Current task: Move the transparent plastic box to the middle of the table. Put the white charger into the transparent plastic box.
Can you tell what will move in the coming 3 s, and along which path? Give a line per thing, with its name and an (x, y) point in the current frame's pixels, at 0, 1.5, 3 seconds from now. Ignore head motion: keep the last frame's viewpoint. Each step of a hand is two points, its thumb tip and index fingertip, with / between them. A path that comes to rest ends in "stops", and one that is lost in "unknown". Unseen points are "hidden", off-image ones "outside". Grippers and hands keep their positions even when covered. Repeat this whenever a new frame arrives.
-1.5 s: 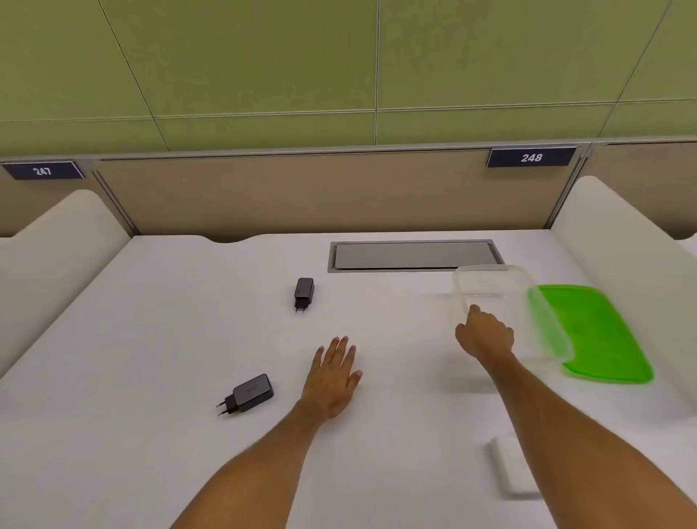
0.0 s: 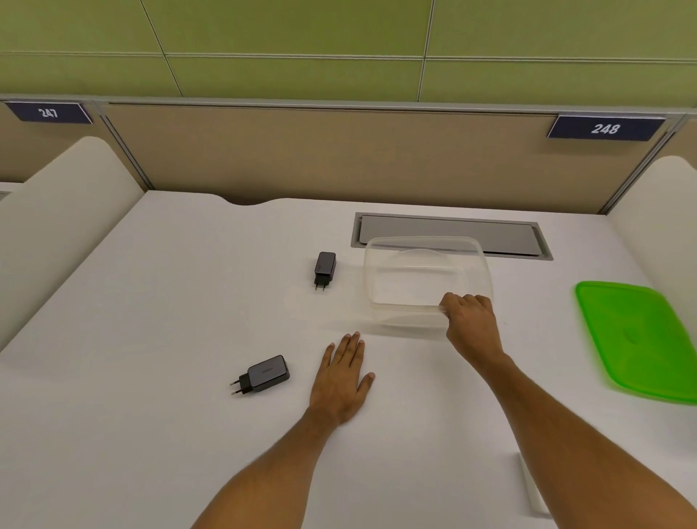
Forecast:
white charger: (533, 485) (547, 484) (454, 292)
right hand: (466, 324)/(451, 314) (521, 412)/(547, 409) (437, 284)/(452, 265)

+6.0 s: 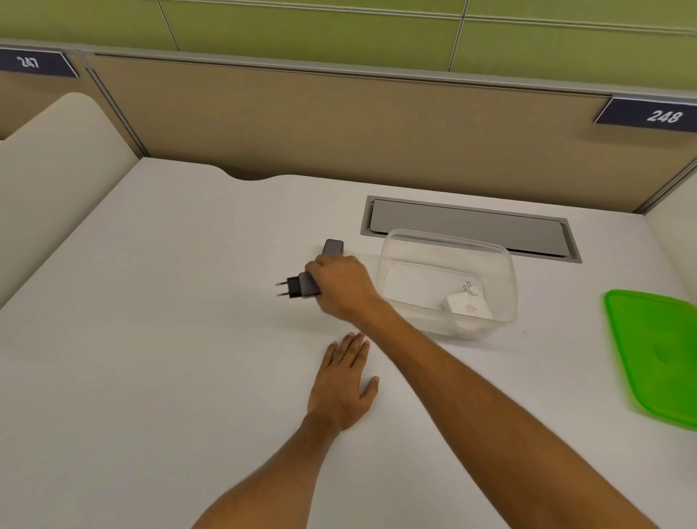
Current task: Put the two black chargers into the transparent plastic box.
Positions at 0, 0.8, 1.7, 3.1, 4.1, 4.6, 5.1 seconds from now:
black charger: (308, 285) (421, 266) (415, 271) (422, 271) stops
black charger: (332, 251) (332, 251) (332, 251) (328, 253) (411, 247) (413, 294) (408, 297)
right hand: (327, 282)/(318, 269) (424, 266)/(428, 262) (410, 250)/(416, 244) (322, 264)/(333, 263) (414, 263)/(428, 252) (413, 297)/(420, 291) (408, 300)/(413, 287)

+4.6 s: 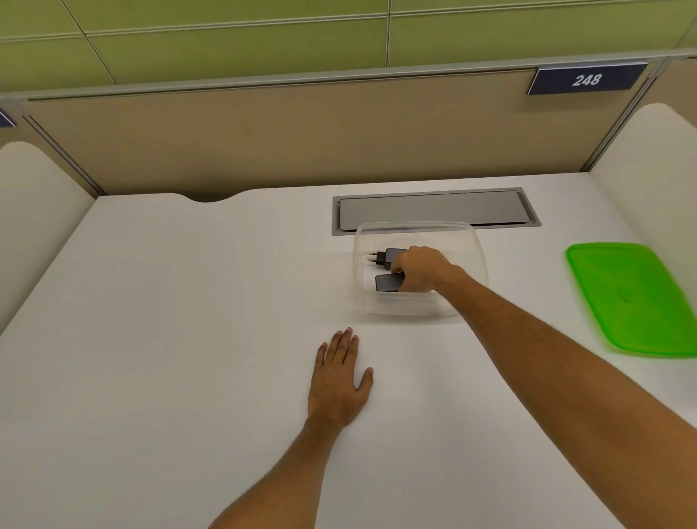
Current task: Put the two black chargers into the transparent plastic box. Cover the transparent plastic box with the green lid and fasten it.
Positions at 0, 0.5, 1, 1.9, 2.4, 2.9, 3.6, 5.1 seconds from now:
green lid: (632, 298) (632, 298) (632, 298) (635, 295) (642, 285) (559, 199) (419, 212) (413, 260)
left hand: (367, 366)/(352, 334) (367, 367)/(353, 334) (367, 367)/(354, 335) (369, 370)/(354, 337) (370, 368)/(355, 335) (370, 327)/(353, 293) (367, 230)/(361, 218) (364, 261)/(360, 255)
right hand: (391, 285)/(397, 278) (387, 289)/(390, 277) (478, 236)/(478, 228) (611, 344)/(611, 342) (637, 310)/(637, 313) (630, 215)/(620, 217) (518, 151)/(505, 163) (460, 228)/(472, 220)

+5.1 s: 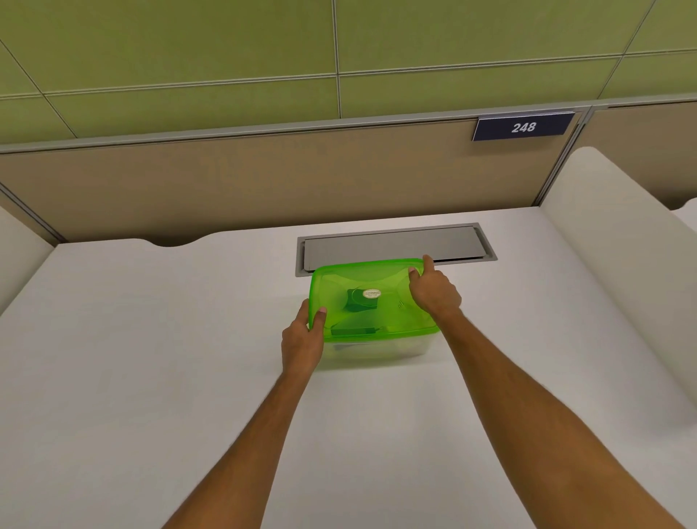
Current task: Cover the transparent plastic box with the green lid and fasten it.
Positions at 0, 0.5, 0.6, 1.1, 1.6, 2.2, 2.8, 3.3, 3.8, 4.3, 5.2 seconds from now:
left hand: (319, 307)/(317, 300) (320, 317)/(316, 323) (319, 317)/(317, 326) (319, 319)/(312, 322) (315, 271)/(317, 278) (393, 306)/(372, 273) (393, 306)/(372, 272) (394, 307)/(371, 272) (395, 307)/(370, 272) (395, 308)/(369, 273) (399, 313)/(368, 278)
right hand: (414, 269)/(427, 259) (415, 269)/(432, 275) (415, 269)/(432, 276) (415, 270)/(431, 277) (416, 269)/(431, 276) (412, 270)/(433, 281) (438, 279)/(442, 305) (434, 283)/(440, 313) (447, 294)/(442, 318) (440, 296)/(442, 329) (457, 308)/(444, 327)

